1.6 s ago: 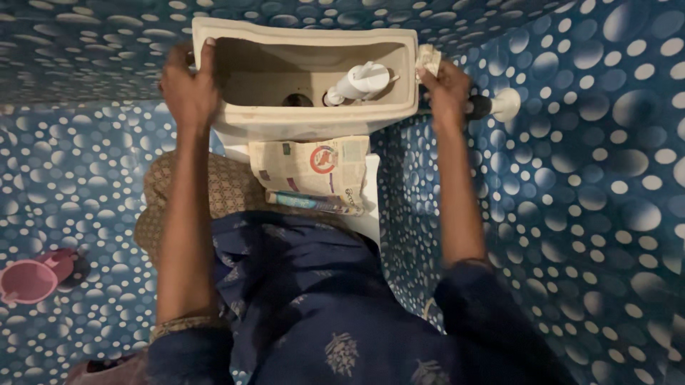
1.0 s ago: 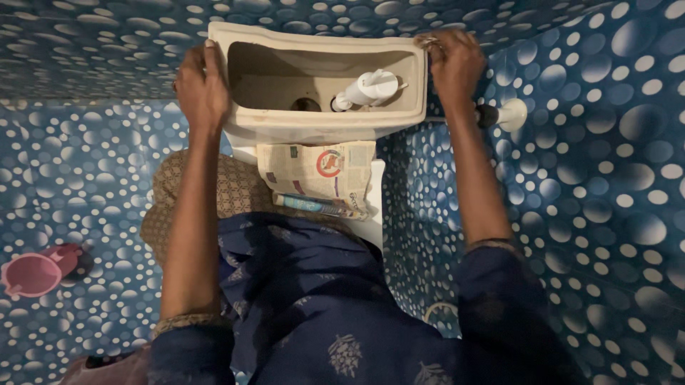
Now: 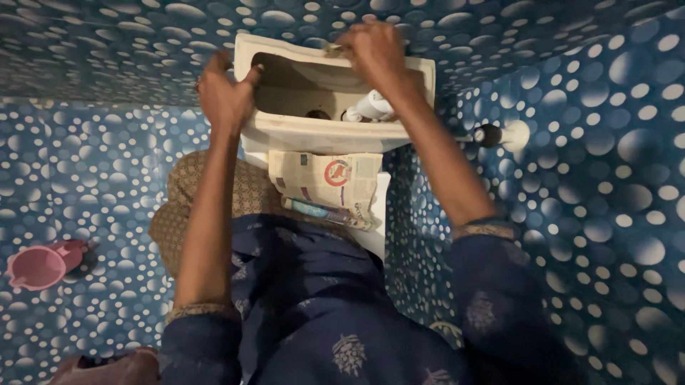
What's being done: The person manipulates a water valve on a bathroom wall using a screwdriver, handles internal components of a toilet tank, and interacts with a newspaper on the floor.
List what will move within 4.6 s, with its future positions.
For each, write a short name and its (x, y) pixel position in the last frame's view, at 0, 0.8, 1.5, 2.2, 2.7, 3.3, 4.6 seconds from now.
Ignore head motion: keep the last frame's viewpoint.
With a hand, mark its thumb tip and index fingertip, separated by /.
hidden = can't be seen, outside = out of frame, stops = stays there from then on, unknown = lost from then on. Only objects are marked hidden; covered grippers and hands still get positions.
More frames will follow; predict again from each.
small crumpled wad of newspaper: (336, 49) (350, 51) (287, 37) (288, 36) (295, 42) (295, 50) (289, 51)
left hand: (258, 69)/(229, 57) (257, 72)/(213, 45) (255, 76)/(216, 54) stops
right hand: (346, 52)/(339, 41) (363, 53)/(356, 46) (293, 43)/(290, 31) (292, 43)/(298, 34) (297, 51)/(301, 40) (298, 55)/(302, 46) (286, 54)/(290, 44)

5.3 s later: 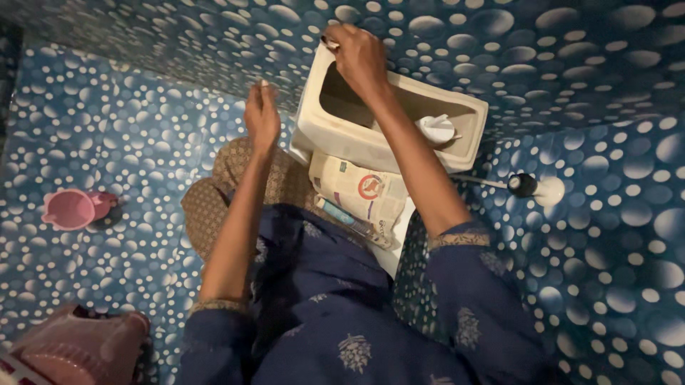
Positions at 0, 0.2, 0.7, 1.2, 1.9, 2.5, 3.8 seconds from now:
small crumpled wad of newspaper: (330, 43) (322, 55) (306, 94) (304, 93) (320, 64) (325, 83) (292, 79)
left hand: (265, 85)/(265, 82) (284, 98)/(277, 90) (313, 113)/(291, 93) (313, 111)/(290, 95) (310, 119)/(303, 93) (295, 99)/(286, 83) (319, 119)/(279, 90)
right hand: (337, 42)/(326, 33) (334, 49)/(320, 41) (318, 92)/(305, 85) (317, 89)/(304, 85) (329, 70)/(315, 60) (331, 88)/(318, 73) (308, 82)/(307, 69)

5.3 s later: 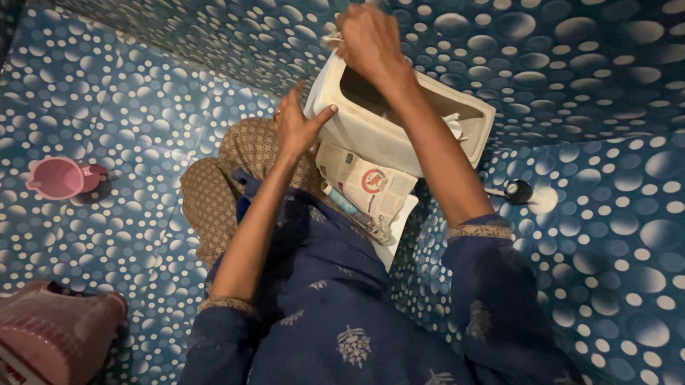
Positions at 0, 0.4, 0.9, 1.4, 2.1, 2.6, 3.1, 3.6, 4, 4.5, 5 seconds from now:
small crumpled wad of newspaper: (333, 41) (329, 63) (355, 110) (372, 134) (367, 128) (363, 126) (380, 133) (376, 133) (342, 116) (400, 142) (369, 117)
left hand: (335, 111)/(299, 82) (335, 109)/(299, 81) (316, 103)/(291, 82) (337, 103)/(299, 73) (337, 104)/(298, 75) (336, 104)/(291, 73) (336, 105)/(273, 77) (335, 105)/(271, 76) (334, 105)/(272, 78) (328, 99)/(274, 87) (286, 107)/(257, 99)
right hand: (336, 52)/(344, 39) (336, 58)/(343, 51) (357, 118)/(353, 96) (372, 138)/(371, 121) (364, 125)/(366, 118) (365, 127)/(362, 120) (375, 132)/(379, 128) (374, 131)/(376, 127) (344, 117)/(347, 112) (398, 145)/(402, 136) (369, 121)/(372, 113)

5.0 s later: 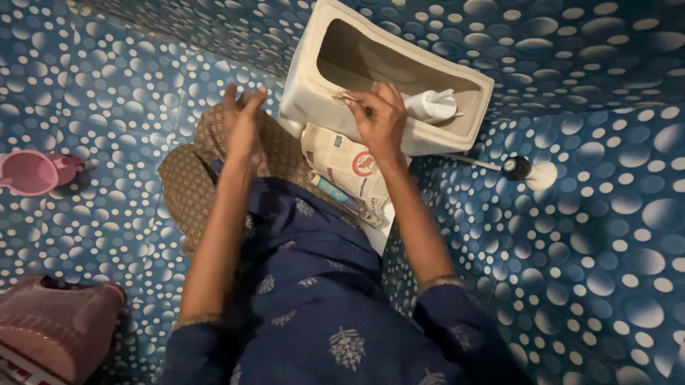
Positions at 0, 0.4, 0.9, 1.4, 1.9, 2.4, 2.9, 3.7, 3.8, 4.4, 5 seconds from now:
small crumpled wad of newspaper: (349, 98) (264, 60) (322, 119) (430, 147) (427, 142) (433, 148) (425, 148) (433, 150) (434, 148) (467, 166) (516, 206)
left hand: (261, 91)/(231, 84) (255, 110)/(250, 103) (250, 112)/(244, 97) (371, 170)/(385, 124) (310, 126)/(303, 91) (289, 99)/(229, 60) (330, 139)/(317, 93) (271, 129)/(229, 91) (273, 123)/(231, 80) (381, 149)/(385, 115) (428, 235)/(422, 230)
right hand: (349, 103)/(352, 94) (268, 64)/(270, 55) (317, 124)/(324, 103) (427, 152)/(434, 144) (424, 145)/(431, 138) (428, 155)/(436, 145) (421, 154)/(430, 143) (428, 153)/(438, 143) (431, 154)/(439, 145) (464, 169)/(472, 165) (511, 207)/(519, 207)

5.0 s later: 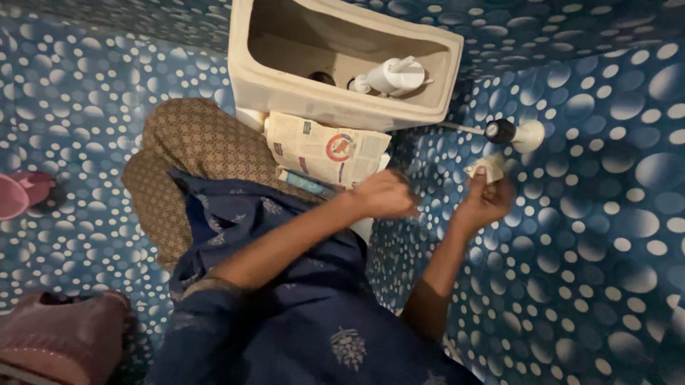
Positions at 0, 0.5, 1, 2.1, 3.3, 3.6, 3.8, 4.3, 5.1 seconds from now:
small crumpled wad of newspaper: (487, 168) (337, 120) (331, 89) (416, 123) (418, 116) (381, 116) (386, 115) (453, 131) (475, 148)
left hand: (403, 211)/(397, 207) (281, 99)/(252, 50) (277, 89)/(254, 42) (280, 92)/(259, 41) (284, 90)/(259, 42) (282, 90)/(261, 42) stops
right hand: (481, 171)/(491, 168) (333, 124)/(336, 106) (337, 101)/(332, 83) (407, 118)/(416, 110) (413, 111)/(425, 105) (373, 117)/(383, 103) (377, 116)/(389, 107) (443, 132)/(456, 122) (468, 143)/(478, 140)

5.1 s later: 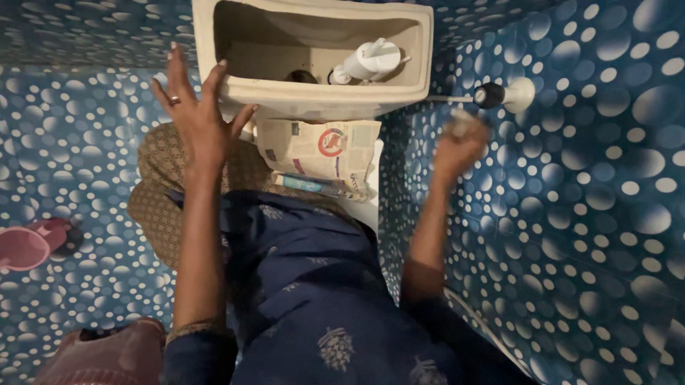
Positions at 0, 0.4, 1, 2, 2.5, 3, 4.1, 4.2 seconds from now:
small crumpled wad of newspaper: (461, 124) (361, 113) (449, 122) (437, 112) (257, 108) (465, 113) (444, 112) (441, 114)
right hand: (453, 119)/(463, 114) (353, 108)/(364, 90) (441, 118)/(451, 108) (430, 108)/(440, 105) (262, 116)/(263, 96) (455, 108)/(467, 103) (435, 108)/(450, 103) (431, 105)/(444, 103)

